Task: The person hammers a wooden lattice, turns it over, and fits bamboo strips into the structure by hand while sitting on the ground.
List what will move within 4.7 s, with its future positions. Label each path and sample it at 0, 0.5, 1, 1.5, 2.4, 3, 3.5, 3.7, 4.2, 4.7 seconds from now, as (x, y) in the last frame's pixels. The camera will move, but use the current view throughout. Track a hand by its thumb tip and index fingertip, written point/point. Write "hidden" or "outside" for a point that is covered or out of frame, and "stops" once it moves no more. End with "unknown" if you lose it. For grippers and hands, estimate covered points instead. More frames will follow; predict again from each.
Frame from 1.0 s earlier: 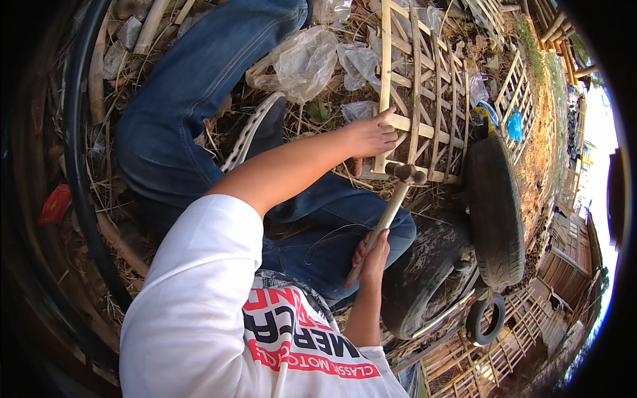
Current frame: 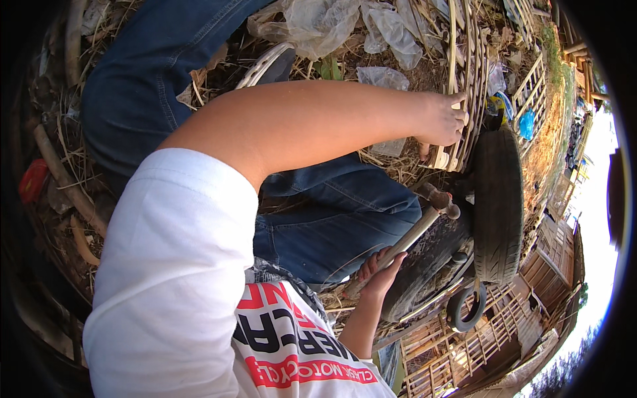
wooden-handled hammer: (408, 240) (405, 234) (399, 214) (395, 193) (398, 195) (396, 193) (420, 228) (409, 232) (382, 219) (376, 216)
bamboo lattice panel with diagonal slats: (466, 80) (457, 81) (440, 78) (438, 72) (438, 72) (438, 72) (438, 72) (438, 73) (452, 77) (466, 93)
left hand: (419, 154)/(444, 128) (403, 150)/(430, 123) (362, 136)/(407, 91) (365, 131)/(361, 106) (366, 114)/(363, 101) (366, 118)/(359, 101) (376, 100)/(368, 90) (385, 90)/(380, 88) (405, 100)/(403, 92) (429, 138)/(428, 130)
right hand: (408, 253)/(381, 256) (404, 249)/(377, 252) (398, 226)/(372, 236) (392, 202)/(369, 213) (394, 202)/(372, 214) (393, 200)/(370, 209) (407, 244)/(393, 251) (399, 244)/(390, 253) (376, 227)/(375, 230) (366, 228)/(371, 227)

